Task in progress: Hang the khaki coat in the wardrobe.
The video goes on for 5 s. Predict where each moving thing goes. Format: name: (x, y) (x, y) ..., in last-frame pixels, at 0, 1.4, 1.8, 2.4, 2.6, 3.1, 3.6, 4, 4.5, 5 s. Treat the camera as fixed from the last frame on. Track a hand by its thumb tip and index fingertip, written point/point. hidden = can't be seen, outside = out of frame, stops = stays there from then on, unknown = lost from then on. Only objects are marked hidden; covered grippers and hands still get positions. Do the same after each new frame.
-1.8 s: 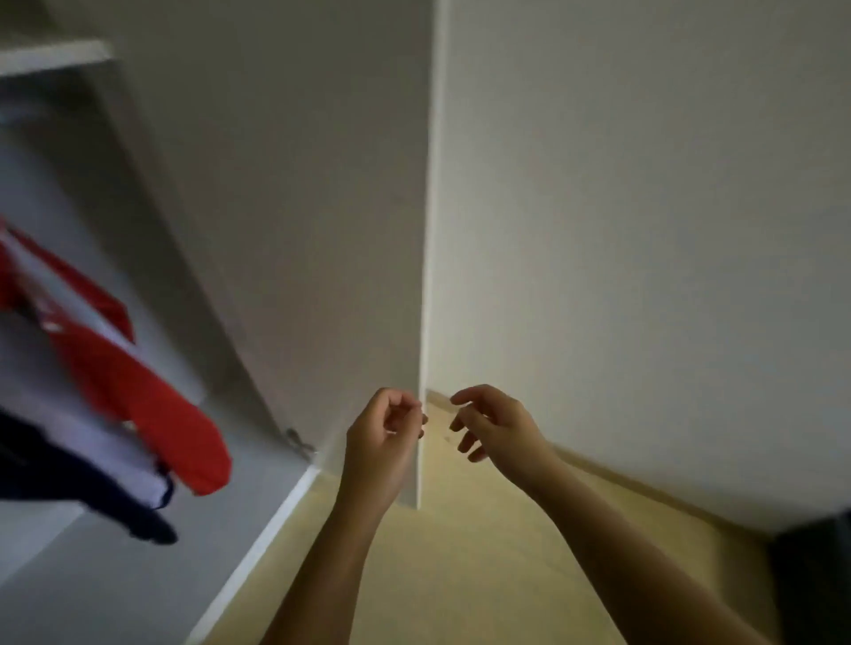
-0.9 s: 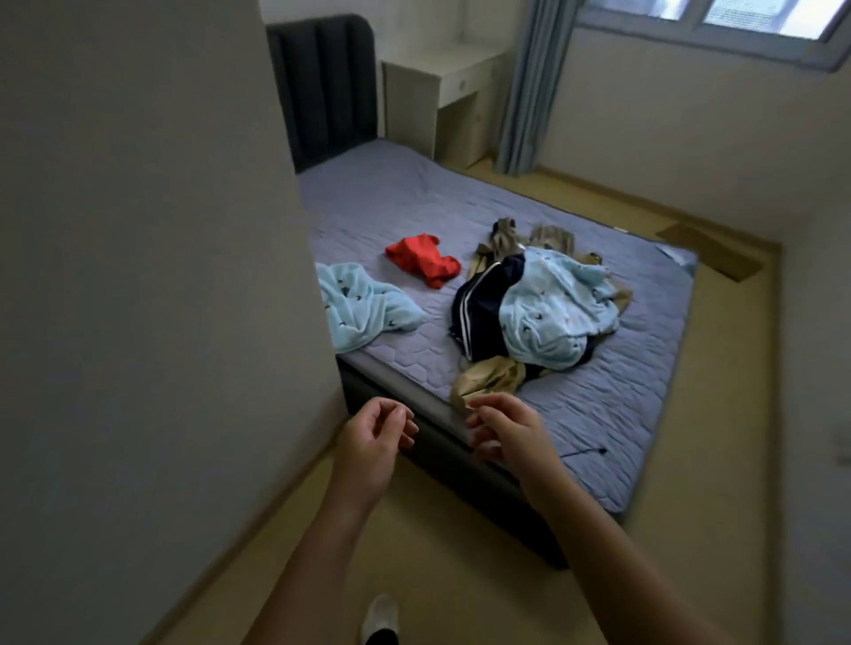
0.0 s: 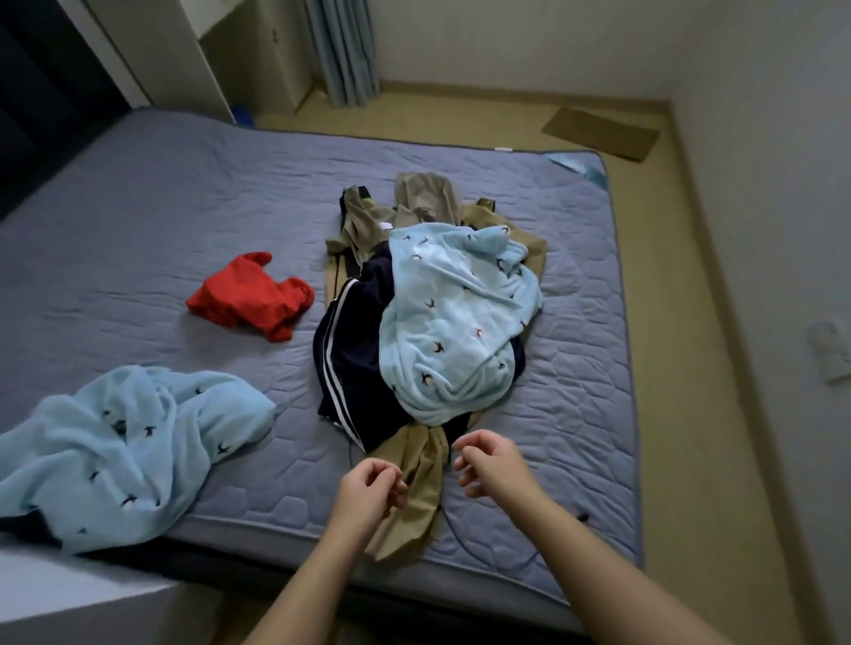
light blue patterned fleece garment: (456, 319) (449, 317) (439, 324) (364, 347) (354, 344) (289, 284) (190, 182) (208, 282) stops
navy garment with white stripes: (354, 352) (354, 352) (354, 352) (354, 352) (354, 352) (354, 352) (354, 352) (354, 352) (380, 341) (320, 325)
left hand: (390, 475)/(399, 483) (398, 342)/(416, 342) unknown
right hand: (471, 455)/(455, 453) (467, 360)/(490, 330) (421, 340)/(410, 335) (422, 360)/(413, 356) (406, 321)/(396, 327) (256, 239)/(279, 223) (194, 149)/(198, 153) (368, 345)/(380, 351) (399, 393)/(402, 389) (307, 303)/(334, 276)

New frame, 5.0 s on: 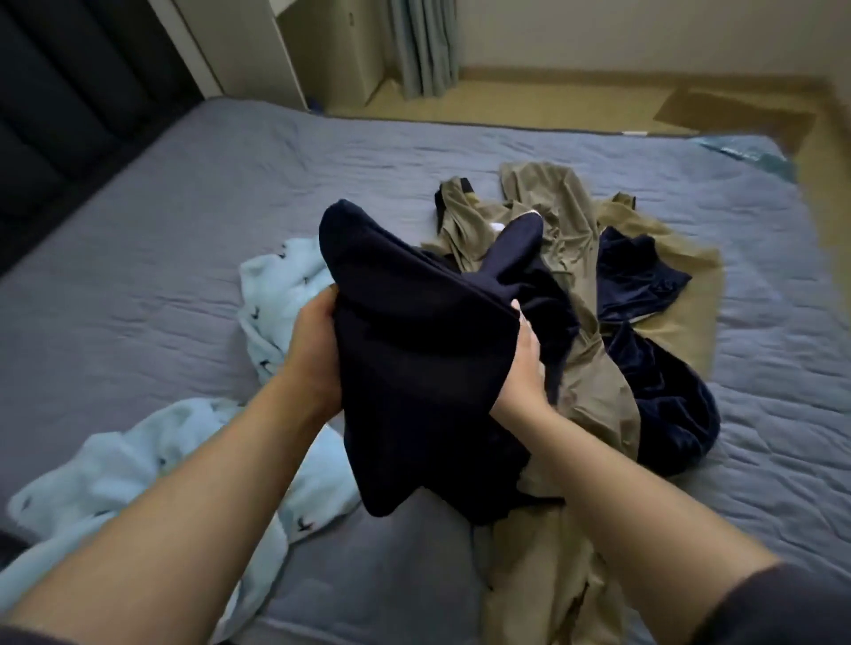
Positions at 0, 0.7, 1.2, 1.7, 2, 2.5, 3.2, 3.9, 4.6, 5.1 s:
navy garment with white stripes: (432, 359) (251, 405) (230, 476) (212, 493) (212, 493) (212, 493) (212, 493) (212, 493) hidden hidden
khaki zip-up coat: (574, 286) (574, 286) (574, 286) (574, 286) (539, 337) (532, 347) (561, 290) (626, 196) outside outside
left hand: (359, 277)/(395, 286) outside (54, 466)/(33, 440) (380, 460)/(385, 452) (515, 482)/(503, 442) (542, 519)/(534, 516) unknown
right hand: (462, 347)/(494, 302) (269, 387)/(257, 386) (204, 434)/(207, 427) (506, 479)/(500, 478) (598, 489)/(611, 448) (601, 519)/(597, 529) (814, 453)/(713, 326) unknown

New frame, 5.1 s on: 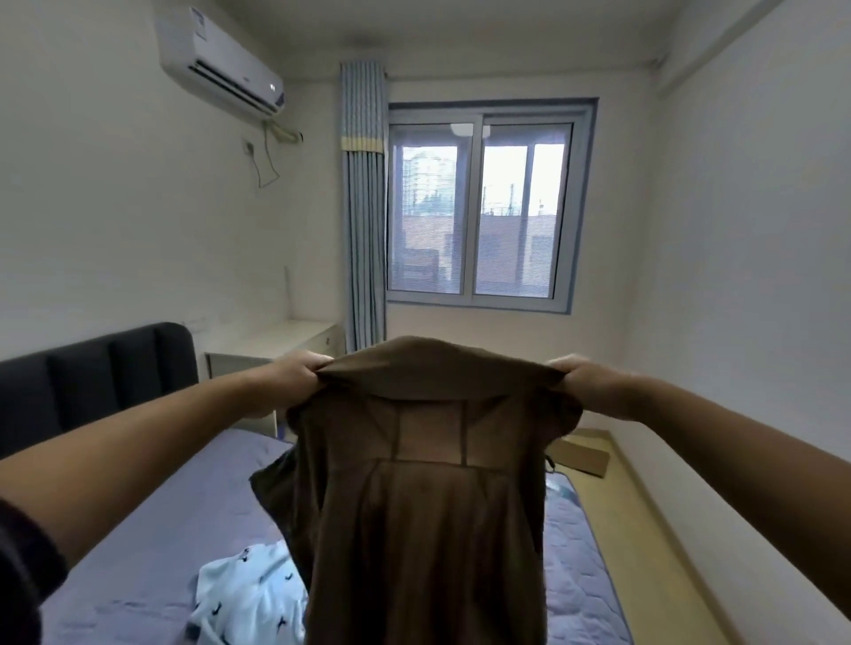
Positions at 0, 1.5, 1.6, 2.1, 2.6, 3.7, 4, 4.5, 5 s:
khaki zip-up coat: (425, 492) (458, 498) (464, 498) (463, 464) (447, 496) (477, 510) (479, 574) (475, 559) (469, 607)
left hand: (328, 381)/(348, 390) (447, 313)/(468, 321) (456, 297)/(470, 303) (474, 370)/(467, 336) (425, 344)/(414, 347) (337, 348)/(350, 336) (366, 418)/(373, 435) (344, 431)/(339, 444) (370, 388)/(367, 411)
right hand: (541, 384)/(533, 397) (455, 368)/(441, 329) (454, 380)/(440, 372) (459, 291)/(453, 295) (519, 398)/(514, 370) (671, 336)/(656, 328) (647, 448)/(639, 450) (633, 450)/(634, 468) (639, 424)/(637, 446)

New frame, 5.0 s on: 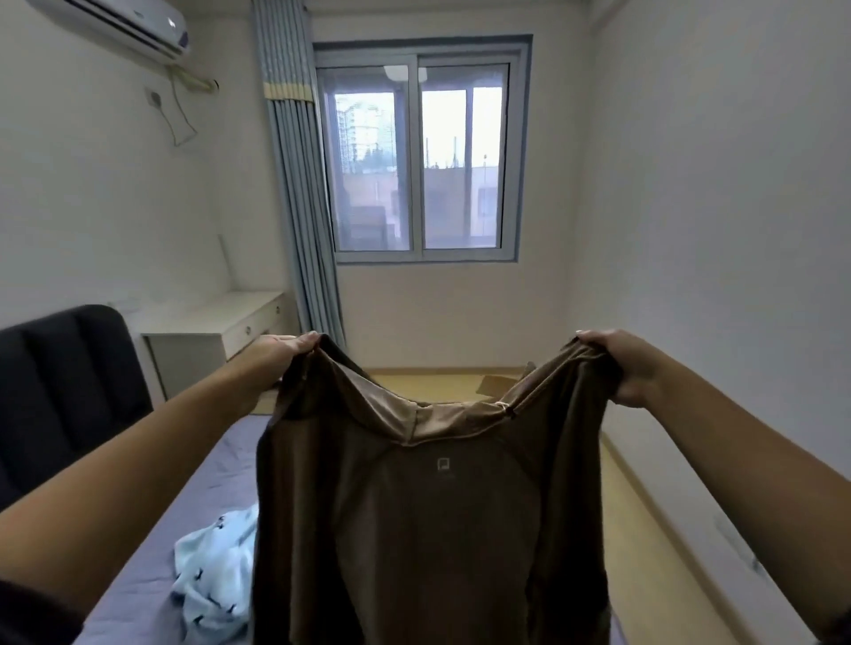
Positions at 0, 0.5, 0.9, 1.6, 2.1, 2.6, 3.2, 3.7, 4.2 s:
khaki zip-up coat: (436, 519) (483, 493) (471, 559) (458, 628) outside outside outside outside outside
left hand: (319, 330)/(319, 353) (362, 270)/(383, 287) (443, 405)/(426, 404) outside outside outside outside outside outside
right hand: (569, 336)/(567, 354) (581, 281)/(571, 273) (466, 393)/(465, 390) outside outside outside outside outside outside

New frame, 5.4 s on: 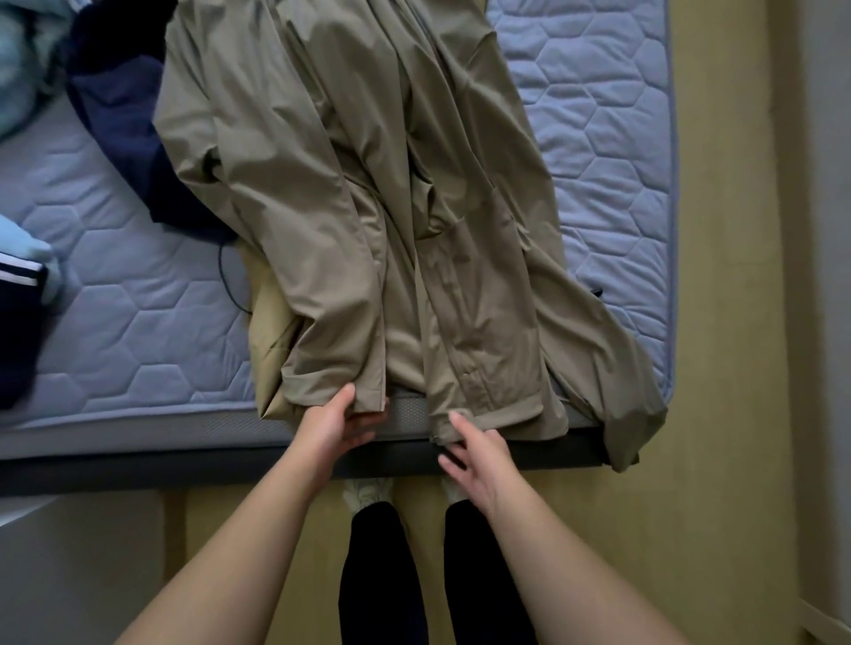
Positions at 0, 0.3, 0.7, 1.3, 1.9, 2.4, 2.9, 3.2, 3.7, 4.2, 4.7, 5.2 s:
khaki zip-up coat: (386, 213) (386, 200) (391, 148) (318, 128) (322, 126) (359, 136) (387, 151) (380, 145) (329, 112) (293, 112) (273, 90) (280, 91)
left hand: (350, 385)/(367, 390) (337, 380)/(347, 383) (253, 351)/(268, 349) (58, 358)/(90, 364) (340, 403)/(396, 423) (337, 383)/(363, 376) (286, 404)/(289, 414) (315, 392)/(319, 412) (387, 394)/(388, 428) (382, 412)/(382, 452) (360, 400)/(373, 420) (359, 392)/(372, 441)
right hand: (447, 417)/(456, 421) (519, 395)/(511, 399) (641, 364)/(619, 345) (558, 372)/(494, 364) (463, 399)/(434, 377) (492, 348)/(457, 337) (640, 323)/(632, 302) (577, 343)/(570, 309) (472, 417)/(444, 389) (410, 442)/(404, 417) (408, 451)/(424, 421) (410, 447)/(427, 422)

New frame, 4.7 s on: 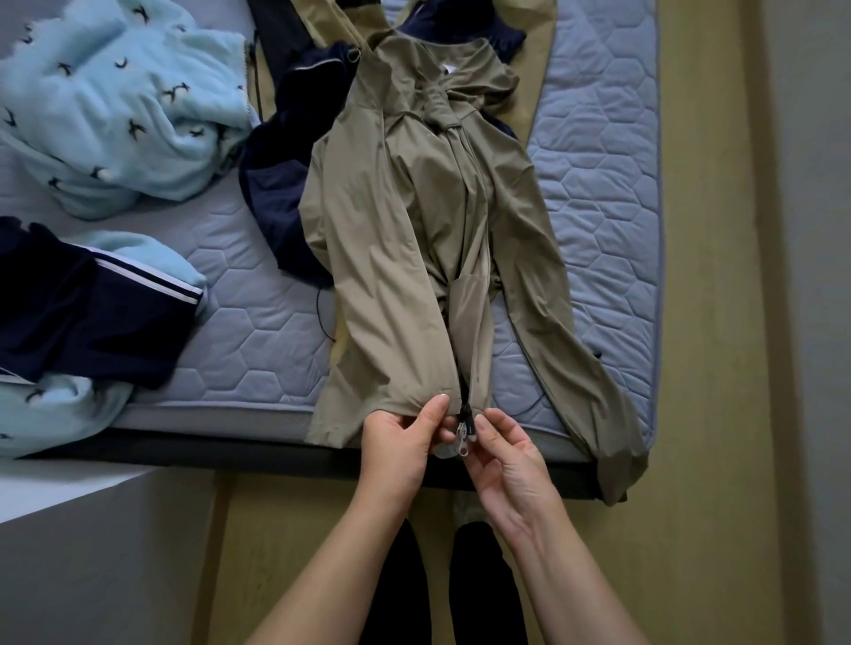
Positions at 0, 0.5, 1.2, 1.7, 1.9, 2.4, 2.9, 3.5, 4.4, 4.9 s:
khaki zip-up coat: (436, 242) (440, 244) (434, 242) (434, 241) (436, 243) (437, 242) (432, 250) (431, 267) (430, 242) (430, 243)
left hand: (442, 397)/(450, 407) (445, 390)/(451, 417) (432, 388)/(423, 426) (448, 404)/(431, 438) (452, 400)/(433, 440) (448, 415)/(426, 454) (444, 423)/(422, 456) (420, 451)/(420, 476) (419, 368)/(411, 369) (403, 348)/(392, 353)
right hand: (470, 426)/(478, 412) (471, 424)/(480, 413) (458, 417)/(471, 412) (468, 418)/(482, 414) (468, 416)/(481, 410) (465, 425)/(474, 421) (459, 432)/(465, 434) (483, 354)/(488, 359) (478, 301)/(484, 311) (465, 268)/(473, 275)

